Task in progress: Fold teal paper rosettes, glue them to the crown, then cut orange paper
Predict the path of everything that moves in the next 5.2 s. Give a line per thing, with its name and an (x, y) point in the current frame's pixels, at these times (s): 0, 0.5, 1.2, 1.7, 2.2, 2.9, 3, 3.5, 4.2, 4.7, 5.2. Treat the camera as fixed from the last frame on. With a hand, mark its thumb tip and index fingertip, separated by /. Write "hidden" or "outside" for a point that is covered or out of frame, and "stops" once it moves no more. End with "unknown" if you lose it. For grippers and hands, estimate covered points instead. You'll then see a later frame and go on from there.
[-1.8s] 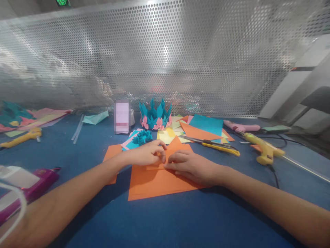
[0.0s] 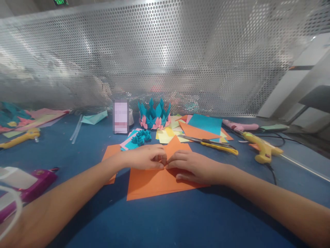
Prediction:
folded orange paper triangle: (170, 153) (171, 152) (173, 154) (173, 154) (174, 154) (175, 155) stops
left hand: (164, 167)/(163, 167) (164, 165)/(168, 163) (169, 170)/(175, 155) (169, 166)/(176, 157) (169, 167)/(176, 159) (169, 167)/(176, 159) (169, 167)/(176, 159) (170, 167)/(178, 160) (169, 167)/(176, 161) (169, 166)/(176, 159) (169, 167)/(177, 158)
right hand: (176, 178)/(168, 174) (176, 169)/(169, 165) (175, 169)/(171, 171) (177, 170)/(170, 168) (179, 171)/(172, 170) (189, 163)/(180, 169) (193, 164)/(178, 170) (201, 159)/(185, 169) (191, 162)/(176, 168) (207, 170)/(186, 171) (205, 173)/(189, 176)

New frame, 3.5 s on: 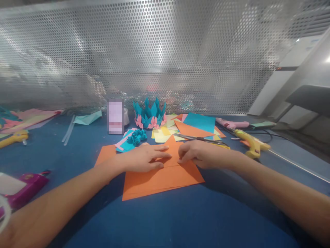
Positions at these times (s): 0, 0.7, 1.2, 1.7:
right hand: (195, 156)/(179, 166) (185, 160)/(170, 166) (200, 166)/(180, 168) (198, 169)/(183, 173)

